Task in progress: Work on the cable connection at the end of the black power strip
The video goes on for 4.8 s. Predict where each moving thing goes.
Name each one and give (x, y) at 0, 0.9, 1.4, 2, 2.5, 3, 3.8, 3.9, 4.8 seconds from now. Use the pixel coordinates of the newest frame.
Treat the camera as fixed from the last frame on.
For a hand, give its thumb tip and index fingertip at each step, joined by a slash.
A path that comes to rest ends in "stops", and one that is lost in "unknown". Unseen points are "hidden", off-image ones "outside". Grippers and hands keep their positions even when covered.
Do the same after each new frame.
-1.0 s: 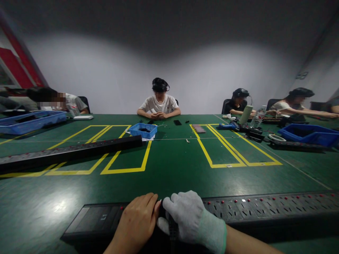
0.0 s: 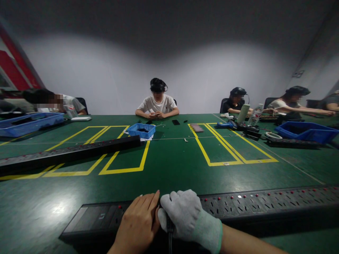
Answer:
black power plug with cable: (169, 217) (169, 216) (169, 208) (183, 180) (157, 196) (151, 225) (155, 213) (157, 213) (171, 215)
left hand: (157, 209)/(161, 193) (157, 209)/(161, 195) (158, 207)/(161, 196) (155, 204)/(160, 190) (100, 192)/(110, 190) unknown
right hand: (165, 210)/(167, 206) (165, 210)/(168, 205) (163, 205)/(168, 201) (181, 171)/(177, 184) (151, 192)/(157, 195) (147, 217)/(152, 213) (157, 250)/(154, 199) (164, 246)/(162, 201) (157, 233)/(166, 208)

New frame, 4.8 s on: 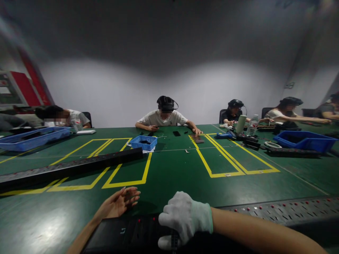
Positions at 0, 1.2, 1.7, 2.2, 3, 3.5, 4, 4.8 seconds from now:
black power plug with cable: (174, 229) (218, 228) (218, 228) (157, 236) (158, 235) (158, 235) (157, 238) (155, 237)
right hand: (161, 247)/(169, 222) outside/(228, 217) outside/(198, 225) outside/(157, 246) outside/(161, 248) outside/(162, 245) outside/(160, 250) outside/(148, 253)

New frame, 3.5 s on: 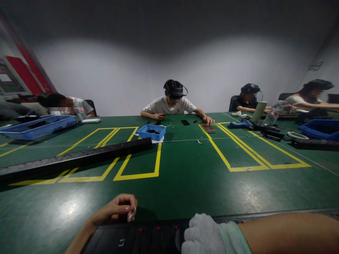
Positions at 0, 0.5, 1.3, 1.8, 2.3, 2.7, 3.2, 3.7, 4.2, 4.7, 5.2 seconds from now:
black power plug with cable: (182, 238) (181, 241) (179, 242) (179, 241) (178, 240) (180, 241) (180, 241) (179, 246) (179, 240) (179, 234) (178, 235)
left hand: (130, 208)/(132, 210) (133, 205)/(134, 208) (130, 203)/(129, 205) (130, 208)/(128, 204) (130, 208)/(127, 203) (129, 208)/(127, 203) (129, 208)/(127, 203) (137, 209)/(138, 209) (180, 208)/(174, 219) (173, 204)/(172, 212) (172, 206)/(172, 215)
right hand: outside outside outside outside outside outside outside outside outside (175, 230)/(175, 225) (175, 231)/(178, 225)

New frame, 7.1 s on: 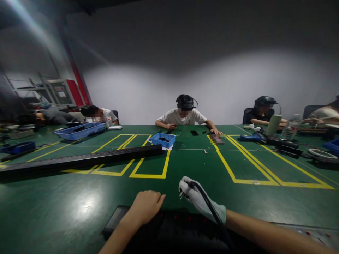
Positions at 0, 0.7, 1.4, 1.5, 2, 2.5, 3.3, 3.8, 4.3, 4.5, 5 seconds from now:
black power plug with cable: (187, 188) (161, 232) (162, 226) stops
left hand: (163, 194)/(159, 202) (153, 200)/(150, 197) (153, 197)/(146, 201) (154, 197)/(145, 204) (153, 194)/(144, 203) (153, 189)/(146, 198) (154, 192)/(147, 200) (156, 188)/(143, 199) (156, 185)/(142, 200) stops
right hand: (180, 181)/(183, 190) (157, 231)/(160, 220) (154, 244)/(160, 220) (154, 244)/(161, 220) (156, 243)/(160, 218) (156, 241)/(161, 218) (156, 243)/(161, 219) stops

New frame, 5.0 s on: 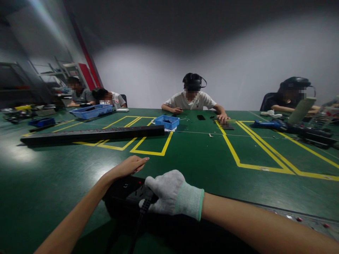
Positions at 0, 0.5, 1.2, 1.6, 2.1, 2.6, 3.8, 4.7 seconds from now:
black power plug with cable: (150, 193) (150, 193) (150, 194) (150, 194) (149, 194) (149, 194) (149, 194) (158, 180)
left hand: (150, 158)/(137, 170) (150, 154)/(136, 170) (146, 162)/(147, 163) (143, 163)/(149, 157) (143, 162)/(149, 157) (144, 162)/(145, 163) (150, 160)/(142, 168) (150, 161)/(143, 168)
right hand: (142, 209)/(151, 187) (142, 209)/(152, 188) (142, 207)/(150, 186) (143, 207)/(150, 186) (143, 208)/(151, 187) (142, 209)/(151, 187) (142, 207)/(149, 186) (148, 179)/(155, 180)

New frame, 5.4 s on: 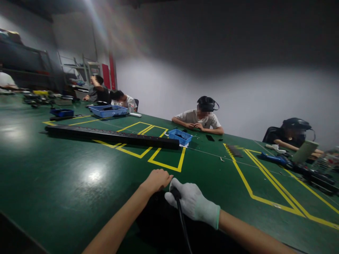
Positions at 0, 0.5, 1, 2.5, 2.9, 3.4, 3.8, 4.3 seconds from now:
black power plug with cable: (175, 193) (169, 213) (171, 211) (168, 212) stops
right hand: (168, 195)/(174, 192) (163, 212)/(170, 203) (162, 230)/(168, 195) (161, 210)/(169, 204) (162, 211)/(169, 203) (162, 210)/(170, 203) (163, 210)/(170, 202) (160, 213)/(170, 202)

